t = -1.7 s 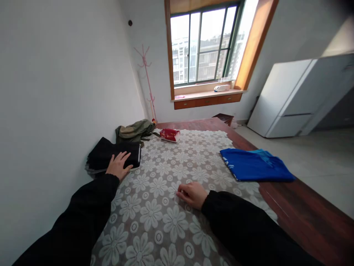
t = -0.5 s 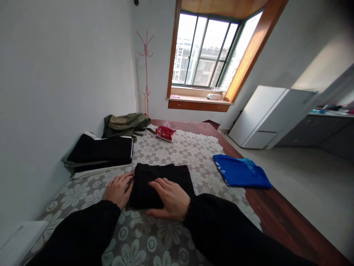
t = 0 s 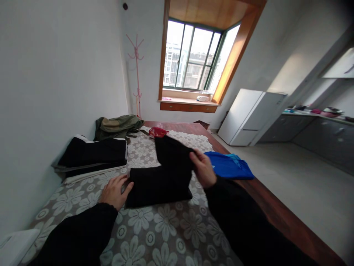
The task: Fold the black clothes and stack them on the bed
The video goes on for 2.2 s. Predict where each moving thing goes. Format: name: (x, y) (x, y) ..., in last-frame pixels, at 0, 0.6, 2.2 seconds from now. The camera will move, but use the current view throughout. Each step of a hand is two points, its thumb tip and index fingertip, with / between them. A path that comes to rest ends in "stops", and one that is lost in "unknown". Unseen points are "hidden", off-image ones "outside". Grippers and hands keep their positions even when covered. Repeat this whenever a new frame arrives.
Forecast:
black garment: (169, 177) (181, 182) (168, 203)
left hand: (131, 183)/(130, 180) (141, 174)/(132, 167) (108, 186)/(104, 188)
right hand: (190, 154)/(185, 152) (227, 173)/(227, 167) (221, 174)/(220, 177)

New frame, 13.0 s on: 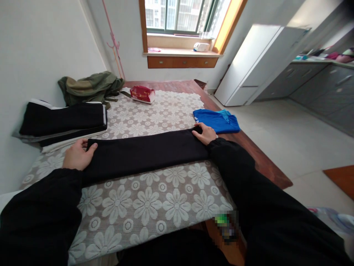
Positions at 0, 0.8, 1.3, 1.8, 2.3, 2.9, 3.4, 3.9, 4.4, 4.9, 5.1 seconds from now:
black garment: (147, 153) (147, 153) (147, 154) (148, 152) (149, 154) (148, 154) (144, 155) (140, 155) (148, 153) (174, 147) (172, 148)
left hand: (97, 144)/(90, 143) (95, 144)/(88, 138) (94, 144)/(96, 142) (98, 146)/(98, 144) (95, 151)/(96, 147) (112, 167)/(108, 150) (94, 164)/(85, 161) (86, 158)/(84, 151) (64, 125)/(71, 94) (152, 152)/(153, 143) (150, 154)/(141, 139)
right hand: (193, 131)/(195, 126) (193, 133)/(192, 129) (193, 134)/(191, 132) (194, 134)/(190, 130) (195, 135)/(189, 130) (185, 155)/(179, 143) (169, 173)/(156, 159) (168, 176)/(155, 161) (183, 133)/(165, 135) (193, 127)/(186, 130) (191, 140)/(188, 131)

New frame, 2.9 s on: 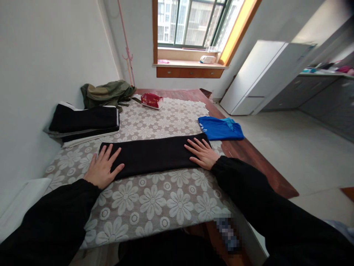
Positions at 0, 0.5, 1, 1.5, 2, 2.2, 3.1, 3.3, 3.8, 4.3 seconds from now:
black garment: (155, 154) (152, 156) (150, 155) (170, 149) (182, 148) (179, 149) (172, 146) (167, 149) stops
left hand: (123, 164)/(120, 149) (108, 159)/(100, 156) (102, 153)/(100, 148) (103, 121)/(104, 98) (160, 152)/(161, 145) (157, 154)/(150, 140) (152, 149)/(148, 137) (148, 149)/(145, 139) (146, 147)/(145, 139) (145, 149)/(147, 142)
right hand: (190, 159)/(184, 147) (174, 173)/(163, 159) (173, 175)/(162, 161) (189, 136)/(172, 138) (198, 132)/(192, 134) (196, 143)/(193, 136) (189, 144)/(186, 137) (183, 146)/(182, 138) (184, 143)/(186, 141) (183, 144)/(186, 135)

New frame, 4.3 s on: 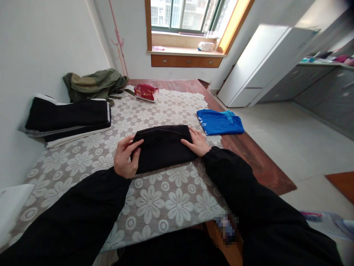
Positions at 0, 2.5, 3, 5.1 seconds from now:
black garment: (164, 148) (221, 120) (243, 118) (243, 118)
black garment: (67, 115) (67, 115) (68, 109) (155, 136)
left hand: (139, 148)/(141, 141) (112, 130)/(113, 120) (77, 105)/(73, 104) (114, 136)/(111, 125)
right hand: (181, 140)/(184, 130) (213, 122)/(214, 115) (174, 132)/(170, 127) unknown

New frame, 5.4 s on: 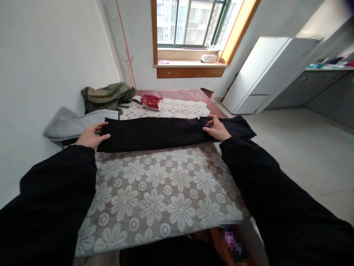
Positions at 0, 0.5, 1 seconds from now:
left hand: (108, 133)/(106, 123) (119, 131)/(119, 127) (107, 128)/(110, 129)
right hand: (203, 127)/(205, 117) (192, 126)/(188, 124) (196, 122)/(194, 120)

